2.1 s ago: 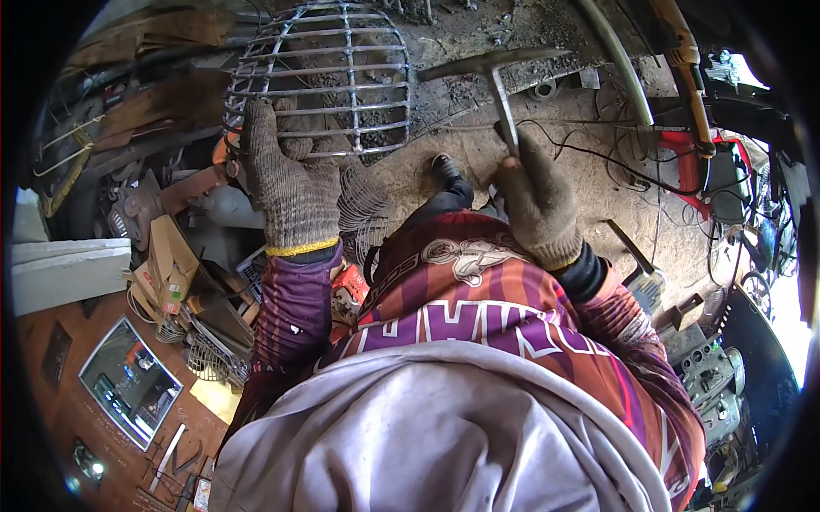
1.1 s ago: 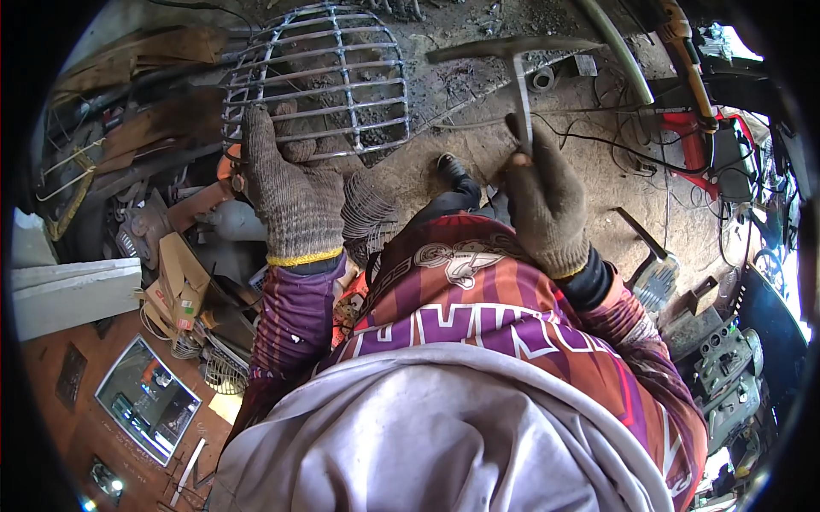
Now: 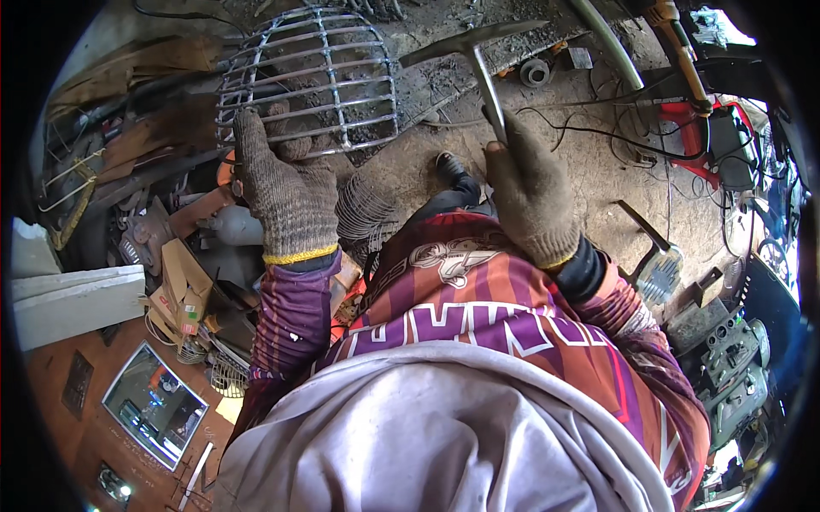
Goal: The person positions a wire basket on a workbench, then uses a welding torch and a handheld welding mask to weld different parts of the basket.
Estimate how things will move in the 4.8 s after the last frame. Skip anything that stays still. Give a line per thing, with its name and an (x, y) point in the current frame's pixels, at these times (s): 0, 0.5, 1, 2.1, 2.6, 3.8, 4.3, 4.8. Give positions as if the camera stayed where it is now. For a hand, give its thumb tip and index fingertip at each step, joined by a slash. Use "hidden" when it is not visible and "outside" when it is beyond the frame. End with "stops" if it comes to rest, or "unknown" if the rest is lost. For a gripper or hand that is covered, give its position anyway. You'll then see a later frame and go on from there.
dome-shaped wire basket: (310, 82) (310, 81) (311, 79) (312, 76) (312, 76) (263, 106) (275, 99) (289, 98)
metal chipping hammer: (486, 79) (518, 69) (457, 92) (510, 66) (495, 65) (536, 71) stops
left hand: (245, 120)/(257, 103) (250, 120)/(262, 102) (251, 119)/(267, 102) (250, 115)/(266, 99) (251, 118)/(264, 102) (173, 179)/(185, 217) (184, 171)/(194, 167) (201, 176)/(208, 166)
right hand: (495, 152)/(493, 112) (508, 148)/(511, 111) (490, 154)/(491, 112) (499, 145)/(501, 107) (494, 144)/(497, 106) (538, 131)/(534, 111) stops

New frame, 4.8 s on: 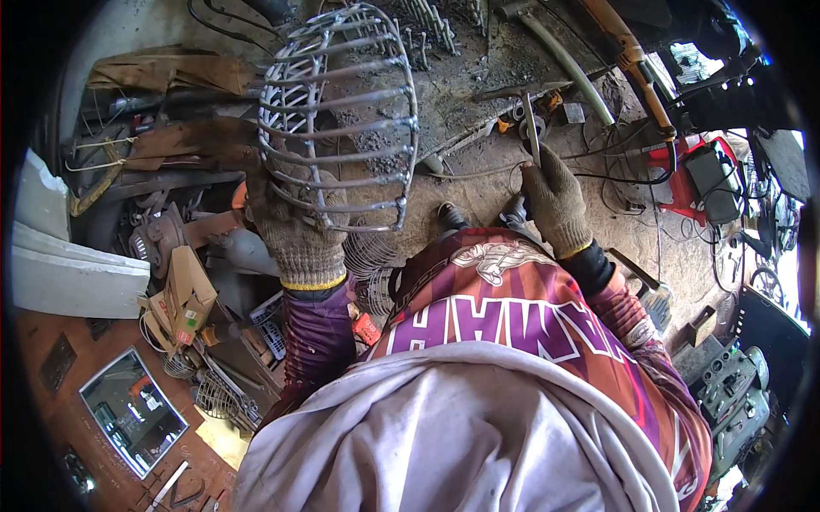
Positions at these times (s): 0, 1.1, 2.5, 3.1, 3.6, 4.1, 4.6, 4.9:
dome-shaped wire basket: (338, 118) (332, 124) (290, 128) (343, 102) (355, 109) (380, 41) (401, 37) (391, 36)
metal chipping hammer: (529, 120) (543, 93) (537, 51) (546, 74) stops
left hand: (252, 166)/(264, 157) (238, 201)/(253, 167) (228, 182)/(238, 172) (260, 172)/(279, 133) (281, 151)/(297, 128) (293, 66)/(318, 53) (316, 45)/(328, 43) (308, 45)/(324, 40)
right hand: (526, 168)/(526, 150) (543, 139)/(542, 126) (546, 88)/(561, 67) (627, 112)/(634, 92) (623, 127)/(633, 108) (609, 120)/(612, 99) (606, 138)/(611, 120) (602, 136)/(607, 116)

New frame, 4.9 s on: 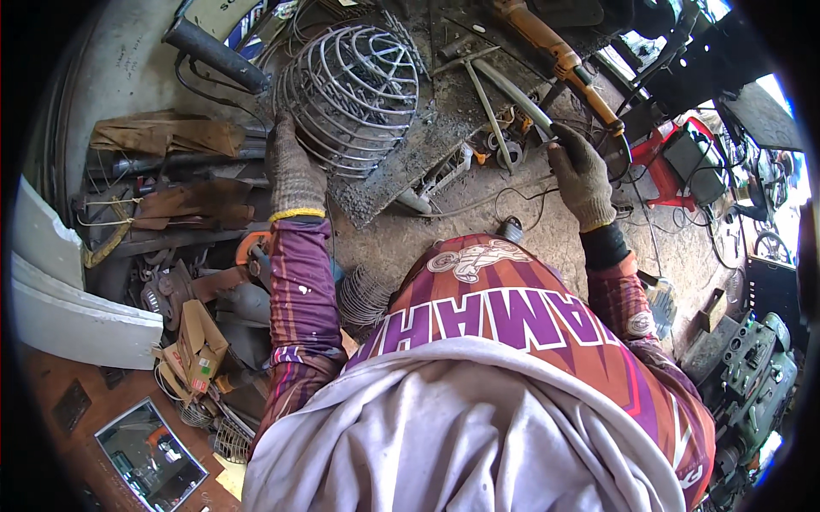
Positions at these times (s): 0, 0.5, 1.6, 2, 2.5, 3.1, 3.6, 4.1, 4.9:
handheld welding mask: (569, 12) (569, 12) (569, 12) (569, 12) (569, 12) (569, 12) (569, 12) (569, 12) outside
welding torch (electrode holder): hidden hidden hidden hidden hidden (667, 26) (659, 29) (692, 34) (705, 133)
left hand: (284, 114)/(299, 106) (269, 104)/(297, 95) (274, 128)/(291, 124) (279, 201)/(291, 199) (399, 285)/(398, 290) (457, 276)/(454, 281) (442, 279)/(444, 284) (463, 290)/(456, 295) (561, 8)/(558, 9)
right hand: (553, 149)/(556, 129) (557, 158)/(560, 142) (566, 157)/(568, 140) (626, 131)/(631, 115) (703, 78)/(694, 75) (670, 50)/(669, 53) (670, 55)/(650, 49) (684, 45)/(673, 37) (698, 149)/(688, 143)

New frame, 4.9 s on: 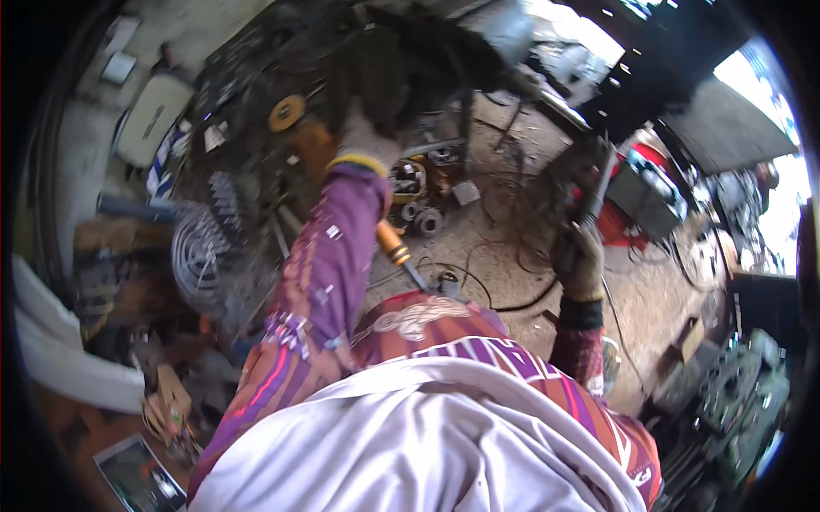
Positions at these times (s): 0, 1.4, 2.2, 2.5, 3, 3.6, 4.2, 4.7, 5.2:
handheld welding mask: (369, 77) (229, 344) (222, 355) (225, 352) (232, 332) (235, 324) (217, 330) (228, 313) (167, 295)
welding torch (electrode holder): (593, 195) (333, 250) (284, 260) (273, 259) (272, 262) (274, 261) (276, 264) (281, 257) (286, 249)
left hand: (374, 98)/(386, 92) (221, 398)/(213, 382) (207, 413)/(207, 395) (214, 413)/(210, 399) (201, 408)/(197, 390) (198, 407)/(192, 390) (199, 404)/(189, 393) (191, 379)/(188, 366) (155, 335)/(153, 312)
right hand: (578, 223)/(565, 215) (334, 309)/(339, 272) (290, 311)/(298, 277) (281, 301)/(294, 279) (279, 301)/(296, 281) (285, 303)/(290, 273) (287, 303)/(297, 274) (280, 298)/(294, 278) (296, 287)/(305, 277)

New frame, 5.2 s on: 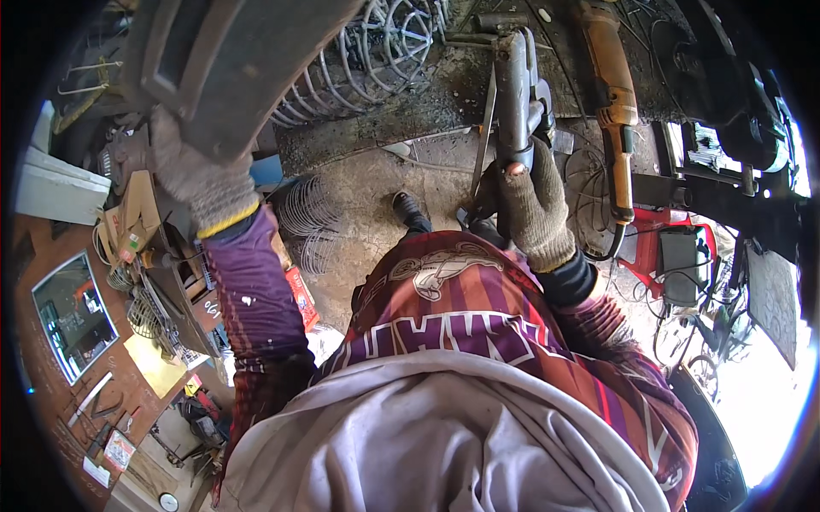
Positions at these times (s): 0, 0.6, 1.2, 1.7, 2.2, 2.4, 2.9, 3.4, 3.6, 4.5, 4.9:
dome-shaped wire basket: (365, 58) outside (307, 14) (295, 29) outside outside (362, 4) (371, 9) stops
handheld welding mask: (224, 58) (321, 48) outside (248, 2) outside outside outside (305, 3) (318, 12) (192, 134) (233, 119)
welding torch (electrode holder): (516, 105) (571, 109) (592, 121) (590, 117) (601, 117) (592, 111) (603, 128) (582, 113) (577, 111) (508, 93) (480, 108)
left hand: (164, 124)/(178, 82) (217, 75)/(240, 66) (205, 23)/(229, 7) (217, 52)/(238, 36) (178, 36)/(210, 15) outside outside (224, 17)/(245, 14) (235, 26)/(258, 21) (146, 186)/(163, 148) (176, 186)/(173, 159)
right hand: (511, 163)/(502, 151) (561, 179)/(537, 144) (572, 189)/(556, 150) (569, 182)/(556, 147) (582, 175)/(565, 140) (575, 172)/(557, 140) (589, 193)/(563, 162) (560, 177)/(548, 137) (552, 176)/(542, 139) (482, 184)/(486, 149) (456, 191)/(485, 152)

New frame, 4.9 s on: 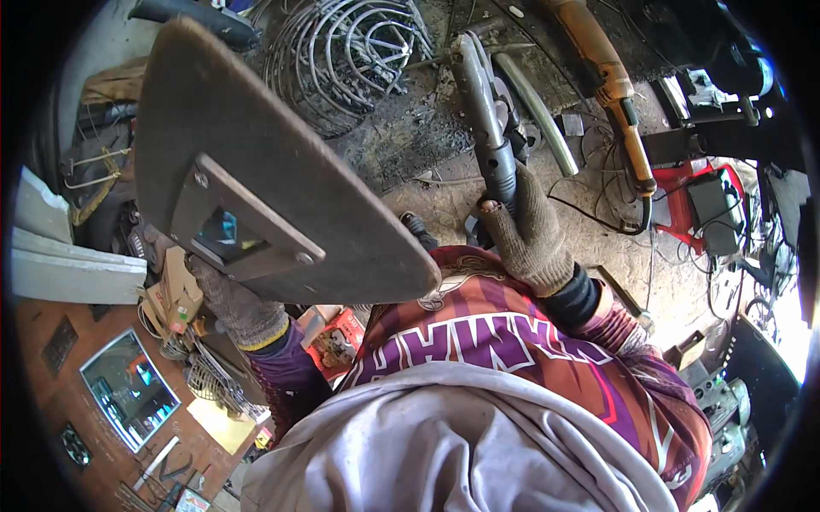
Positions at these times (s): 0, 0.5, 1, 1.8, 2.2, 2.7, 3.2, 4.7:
handheld welding mask: (256, 186) (266, 142) (362, 137) (212, 123) (275, 126) (372, 142) (346, 145) (322, 132)
welding torch (electrode holder): (487, 122) (473, 127) (477, 125) (484, 123) (491, 160) hidden hidden hidden
left hand: (218, 259)/(207, 234) (205, 222)/(198, 191) (206, 199)/(206, 169) (123, 221)/(141, 174) (152, 222)/(173, 172) (229, 193)/(212, 168) (212, 207)/(219, 164) (189, 193)/(194, 154)
right hand: (487, 207)/(503, 162) (468, 202)/(489, 160) (460, 233)/(468, 197) (470, 204)/(496, 165) (464, 207)/(486, 167) (459, 228)/(464, 203) (466, 221)/(468, 204) (470, 205)/(485, 173)

